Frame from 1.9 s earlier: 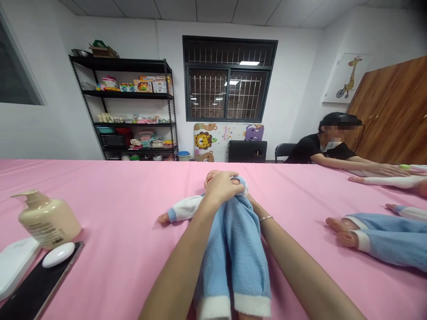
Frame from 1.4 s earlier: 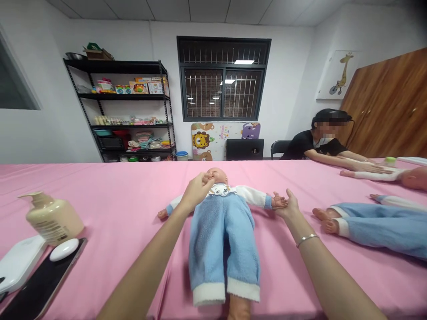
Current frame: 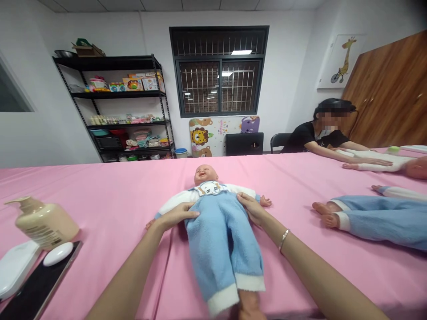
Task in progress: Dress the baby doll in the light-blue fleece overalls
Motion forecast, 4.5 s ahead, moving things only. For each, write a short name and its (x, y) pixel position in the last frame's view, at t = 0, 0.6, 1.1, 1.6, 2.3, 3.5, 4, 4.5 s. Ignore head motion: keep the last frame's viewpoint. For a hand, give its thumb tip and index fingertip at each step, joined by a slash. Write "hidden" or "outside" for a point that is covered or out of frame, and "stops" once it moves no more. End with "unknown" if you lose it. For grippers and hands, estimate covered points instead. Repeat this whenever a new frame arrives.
baby doll dressed in blue overalls: (219, 216) (217, 216) (215, 215) (215, 216) (216, 213) (219, 214) (221, 213) (215, 207)
left hand: (201, 213)/(203, 213) (188, 190)/(189, 188) unknown
right hand: (237, 196)/(237, 200) (232, 199)/(235, 204) (231, 199)/(235, 204) (232, 197)/(236, 202) (237, 198)/(241, 201) (238, 193)/(235, 199) (237, 193)/(238, 201) (231, 198)/(229, 197)

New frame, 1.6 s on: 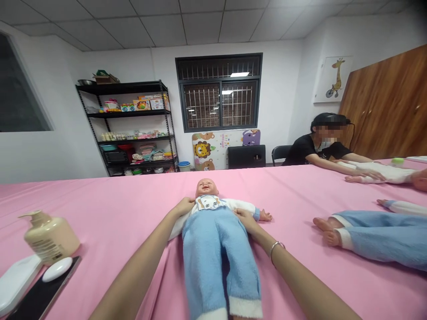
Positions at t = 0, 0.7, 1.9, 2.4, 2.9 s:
baby doll dressed in blue overalls: (213, 231) (214, 228) (216, 229) (219, 229) (213, 222)
left hand: (200, 205)/(199, 206) (195, 212)/(195, 216) (240, 292)/(243, 282) (218, 233)/(219, 239) (194, 211)/(194, 209)
right hand: (230, 212)/(235, 217) (235, 212)/(239, 216) (235, 208)/(234, 214) (235, 207)/(236, 216) (229, 213)/(227, 212)

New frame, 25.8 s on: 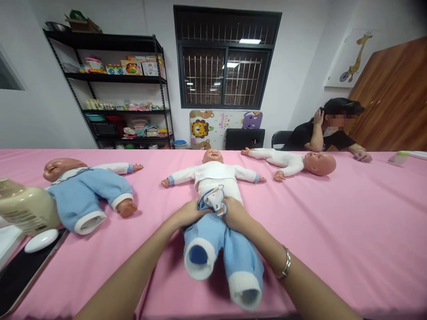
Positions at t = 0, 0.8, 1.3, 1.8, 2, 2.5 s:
light-blue fleece overalls: (222, 242) (240, 271) (238, 261) (236, 244) (232, 239) (216, 224)
left hand: (213, 211)/(212, 205) (206, 269)/(212, 265) (215, 222)/(219, 221) (202, 233)/(217, 217) (215, 213)/(217, 205) (201, 188)/(202, 189)
right hand: (217, 209)/(215, 209) (217, 222)/(216, 221) (218, 205)/(217, 208) (227, 188)/(213, 192) (228, 188)/(219, 189) (229, 190)/(228, 192)

